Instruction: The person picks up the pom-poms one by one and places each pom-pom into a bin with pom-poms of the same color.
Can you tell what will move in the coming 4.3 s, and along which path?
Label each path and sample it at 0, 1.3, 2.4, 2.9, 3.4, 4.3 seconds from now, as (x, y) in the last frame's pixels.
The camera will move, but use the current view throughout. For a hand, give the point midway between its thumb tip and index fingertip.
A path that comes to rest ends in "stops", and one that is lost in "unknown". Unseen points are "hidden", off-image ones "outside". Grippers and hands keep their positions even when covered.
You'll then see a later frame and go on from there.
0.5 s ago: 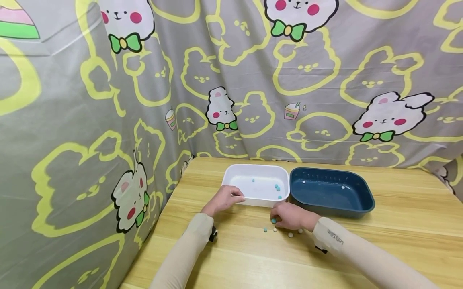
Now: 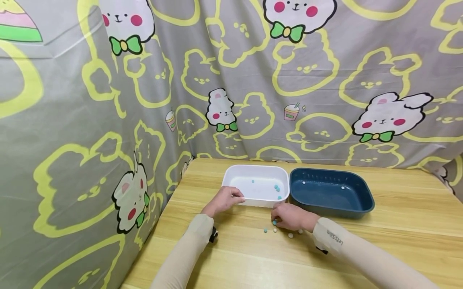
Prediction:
light blue pom-pom: (275, 222) (276, 220) (276, 208) (278, 204) (279, 203) (279, 199)
right hand: (275, 226) (277, 224) (276, 211) (279, 207) (279, 205) (279, 202)

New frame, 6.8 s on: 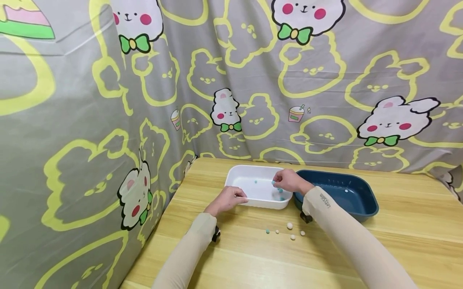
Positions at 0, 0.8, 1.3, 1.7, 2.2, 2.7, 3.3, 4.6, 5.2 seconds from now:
light blue pom-pom: (273, 182) (273, 181) (278, 192) stops
right hand: (274, 185) (273, 185) (276, 186) (278, 193) (274, 213) (270, 232) (269, 236) (269, 235) (270, 232)

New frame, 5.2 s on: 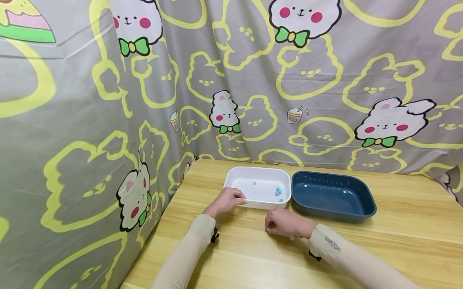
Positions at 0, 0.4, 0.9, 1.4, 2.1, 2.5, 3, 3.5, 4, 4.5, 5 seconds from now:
small light blue pom-pom: (268, 230) (268, 228) (270, 227) (274, 227) (277, 228) (278, 223) (276, 200) (274, 193) (270, 191) stops
right hand: (268, 233) (269, 232) (271, 230) (275, 230) (279, 231) (279, 226) (276, 203) (275, 196) (270, 193) (268, 186) (273, 186)

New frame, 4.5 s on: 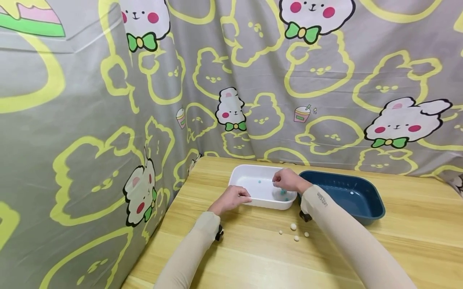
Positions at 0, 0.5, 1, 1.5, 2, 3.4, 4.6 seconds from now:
small white pom-pom: (281, 232) (281, 232) (281, 232) (281, 232) (282, 232) (283, 233) (306, 198)
left hand: (252, 202) (253, 202) (255, 199) (282, 223) (283, 236) (284, 238) (308, 202)
right hand: (274, 185) (279, 185) (310, 196) (349, 216) (353, 222) stops

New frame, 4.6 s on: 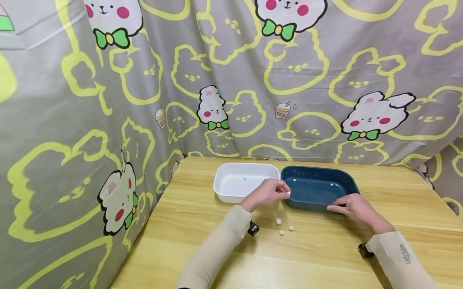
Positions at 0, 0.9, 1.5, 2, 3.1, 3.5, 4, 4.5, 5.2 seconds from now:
small white pom-pom: (289, 193) (294, 179) (292, 179) (291, 179) (304, 181) stops
large white pom-pom: (279, 222) (279, 222) (279, 222) (279, 222) (279, 220) (279, 221) (278, 223) (282, 219) (289, 204)
left hand: (291, 196) (296, 183) (293, 181) (294, 182) (283, 222) (282, 225) (280, 229) (285, 225) (293, 208)

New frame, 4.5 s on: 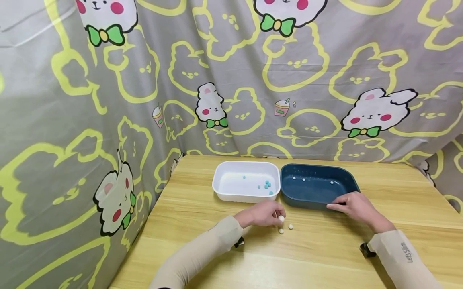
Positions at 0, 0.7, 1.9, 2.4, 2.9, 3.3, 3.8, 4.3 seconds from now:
large white pom-pom: (281, 218) (289, 203) (290, 185) (289, 184) stops
left hand: (284, 224) (292, 207) (292, 189) (292, 187) stops

